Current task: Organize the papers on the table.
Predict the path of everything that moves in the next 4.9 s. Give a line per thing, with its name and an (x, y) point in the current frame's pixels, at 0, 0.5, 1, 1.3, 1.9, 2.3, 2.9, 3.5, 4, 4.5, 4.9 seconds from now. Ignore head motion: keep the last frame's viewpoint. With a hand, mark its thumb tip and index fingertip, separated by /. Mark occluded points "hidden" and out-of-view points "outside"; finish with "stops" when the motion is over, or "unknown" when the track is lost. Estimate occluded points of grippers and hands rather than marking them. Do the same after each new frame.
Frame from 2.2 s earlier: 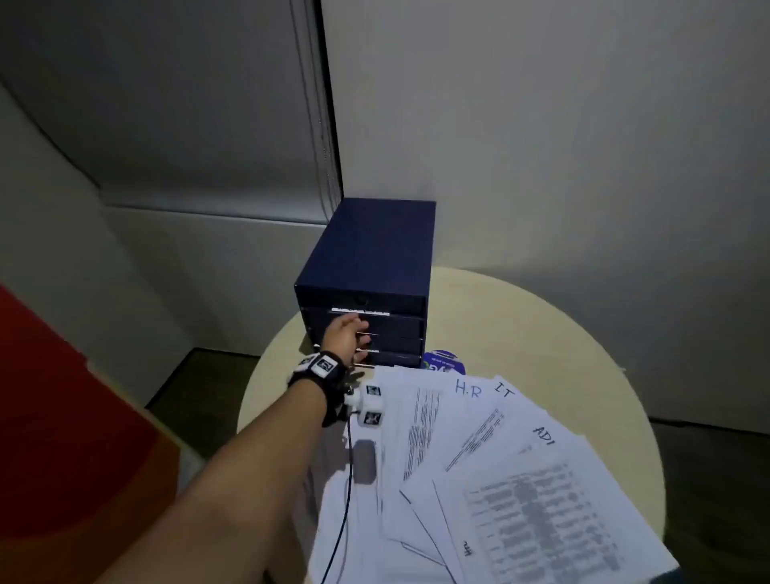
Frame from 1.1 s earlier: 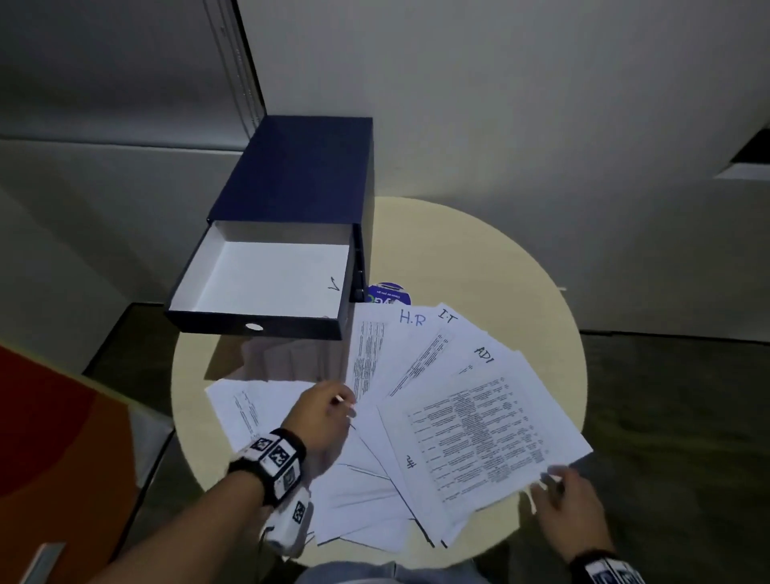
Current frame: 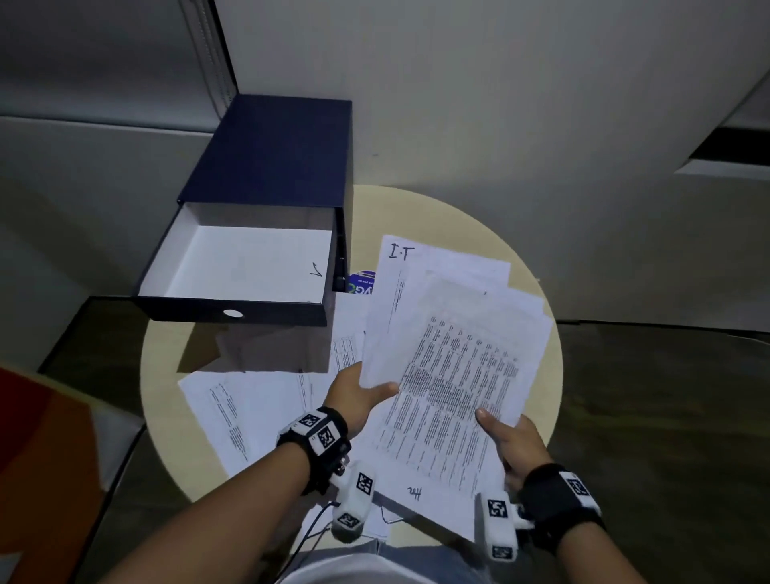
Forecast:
stack of printed white papers: (451, 385) (427, 419) (451, 422) (451, 421) (464, 418) (476, 363) (470, 411) (464, 402) (459, 406) (438, 401) (420, 401)
left hand: (397, 379)/(392, 365) (267, 422)/(246, 408) (301, 401)/(294, 418) (284, 379)/(276, 365) (415, 333)/(435, 290) (398, 308)/(396, 307) (383, 394)/(384, 386) (348, 363)/(341, 385) (334, 276)/(339, 274) (370, 381)/(358, 379) (357, 408)/(353, 401)
right hand: (473, 408)/(490, 406) (464, 435)/(468, 452) (492, 440)/(497, 450) (490, 441)/(492, 454) (485, 436)/(489, 446) (510, 450)/(506, 443) (496, 452)/(503, 450) (495, 446)/(509, 447) (493, 445)/(506, 447) (489, 445)/(497, 442) (470, 426)/(494, 438)

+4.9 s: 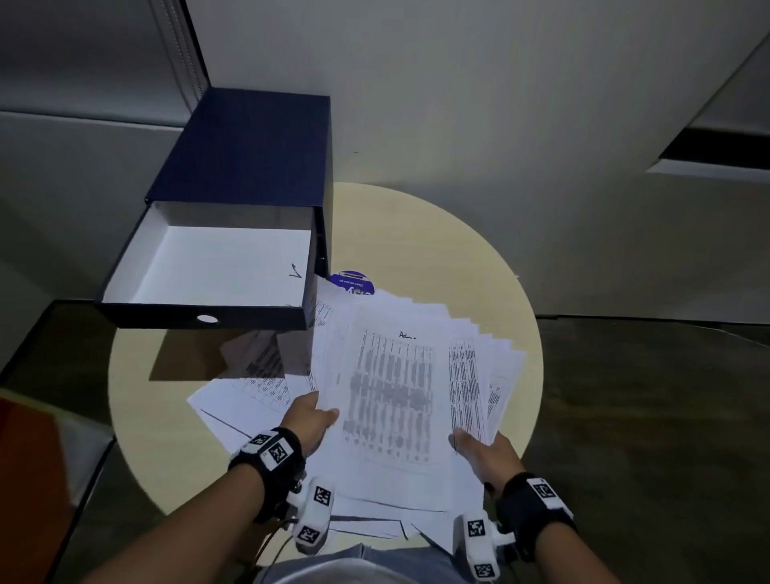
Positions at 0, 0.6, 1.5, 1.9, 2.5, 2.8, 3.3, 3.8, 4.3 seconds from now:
stack of printed white papers: (403, 403) (423, 392) (436, 352) (444, 307) (455, 336) (380, 411) (351, 418) (349, 419) (384, 401)
left hand: (339, 412)/(335, 404) (328, 392)/(327, 393) (382, 348)/(355, 342) (388, 338)/(371, 326) (385, 356)/(387, 343) (326, 391)/(331, 394) (280, 416)/(273, 430) (300, 416)/(277, 423) (326, 389)/(308, 415)
right hand: (453, 426)/(477, 436) (479, 424)/(481, 419) (488, 391)/(483, 385) (471, 366)/(478, 379) (465, 371)/(466, 371) (448, 402)/(454, 390) (441, 429)/(453, 419) (535, 403)/(538, 383) (407, 425)/(430, 408)

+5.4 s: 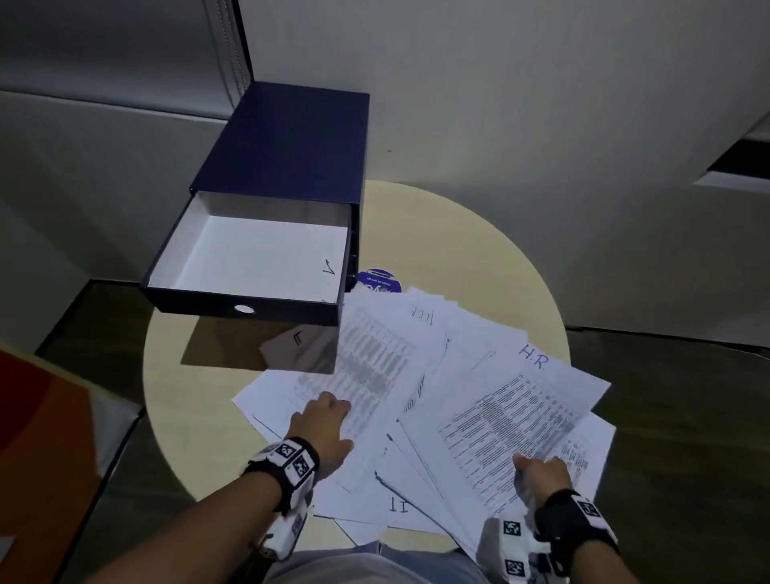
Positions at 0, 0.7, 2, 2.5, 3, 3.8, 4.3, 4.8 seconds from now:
stack of printed white papers: (481, 427) (476, 416) (451, 414) (471, 362) (438, 411) (437, 410) (422, 401) (464, 365)
left hand: (351, 436)/(347, 405) (303, 403)/(278, 377) (347, 384)/(355, 376) (396, 278)/(434, 241) (352, 380)/(360, 384) (379, 356)/(409, 344) (356, 406)/(346, 387) (390, 380)/(355, 352)
right hand: (519, 459)/(542, 465) (489, 436)/(511, 435) (487, 441)/(511, 448) unknown

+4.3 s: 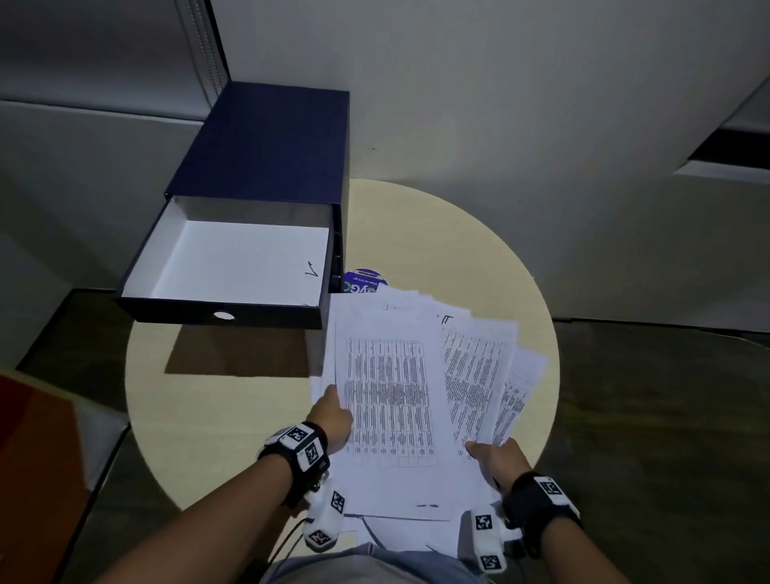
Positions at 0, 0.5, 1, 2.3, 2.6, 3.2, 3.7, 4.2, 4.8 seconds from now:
stack of printed white papers: (411, 400) (451, 363) (476, 333) (485, 341) (508, 403) (449, 417) (450, 419) (449, 420) (439, 390)
left hand: (345, 408)/(335, 389) (378, 381)/(343, 353) (393, 351)/(388, 330) (411, 368)/(405, 351) (347, 423)/(312, 389) (367, 399)/(340, 385) (342, 426)/(320, 398) (338, 381)/(355, 349) (368, 336)/(373, 322)
right hand: (463, 445)/(487, 451) (484, 418)/(496, 417) (492, 389)/(498, 380) (498, 383)/(503, 378) (538, 437)/(550, 438) (487, 443)/(520, 447) (489, 446)/(514, 448) (489, 447)/(515, 448) (488, 445)/(504, 443)

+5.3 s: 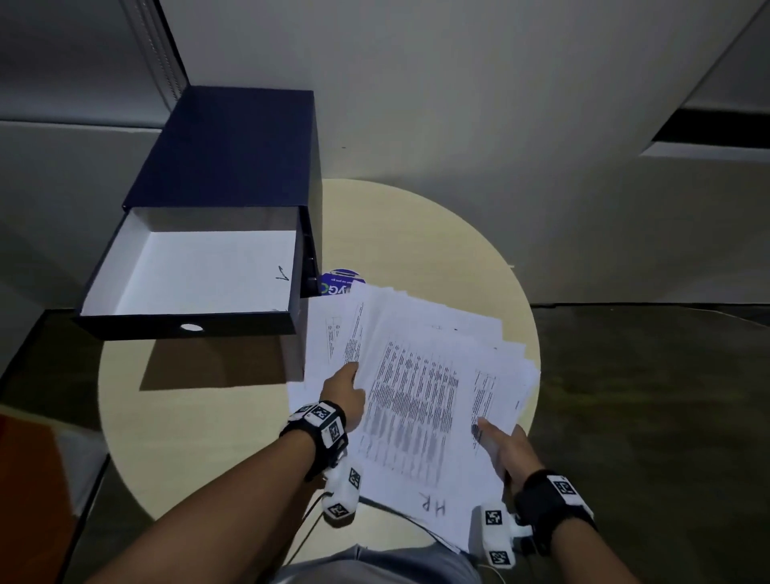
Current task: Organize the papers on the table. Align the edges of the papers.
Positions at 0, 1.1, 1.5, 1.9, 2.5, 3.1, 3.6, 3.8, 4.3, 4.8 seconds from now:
stack of printed white papers: (427, 403) (419, 410) (410, 399) (402, 381) (401, 416) (410, 370) (426, 323) (417, 327) (414, 321) (412, 323)
left hand: (357, 388)/(357, 364) (324, 391)/(325, 375) (316, 325)/(321, 310) (325, 307)/(330, 294) (338, 422)/(331, 420) (356, 380)/(357, 366) (344, 344)/(334, 329) (346, 347)/(339, 321) (346, 347)/(334, 307) (361, 334)/(339, 291)
right hand: (481, 420)/(514, 426) (461, 432)/(497, 419) (461, 433)/(483, 420) (466, 443)/(466, 432) (459, 425)/(463, 449) (454, 413)/(445, 384) (461, 356)/(468, 343) (461, 364)/(470, 346) (462, 362)/(474, 326) (460, 345)/(506, 305)

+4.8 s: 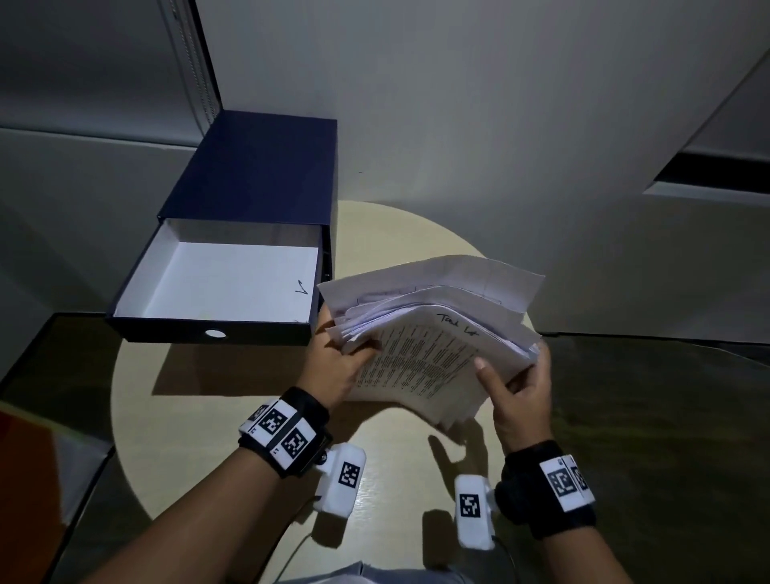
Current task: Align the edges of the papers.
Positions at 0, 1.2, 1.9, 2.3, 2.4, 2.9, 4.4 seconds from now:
stack of printed white papers: (427, 340) (430, 341) (424, 352) (424, 357) (430, 357) (434, 363) (419, 412)
left hand: (377, 348)/(359, 306) (389, 332)/(364, 285) (384, 333)/(368, 307) (380, 318)/(369, 295) (380, 318)/(366, 293) (391, 347)/(372, 307) (332, 436)/(329, 409)
right hand: (473, 363)/(517, 327) (526, 308)/(513, 317) (513, 317)/(508, 314) (477, 369)/(497, 336) (483, 362)/(492, 339) (477, 374)/(508, 342) (498, 438)/(502, 404)

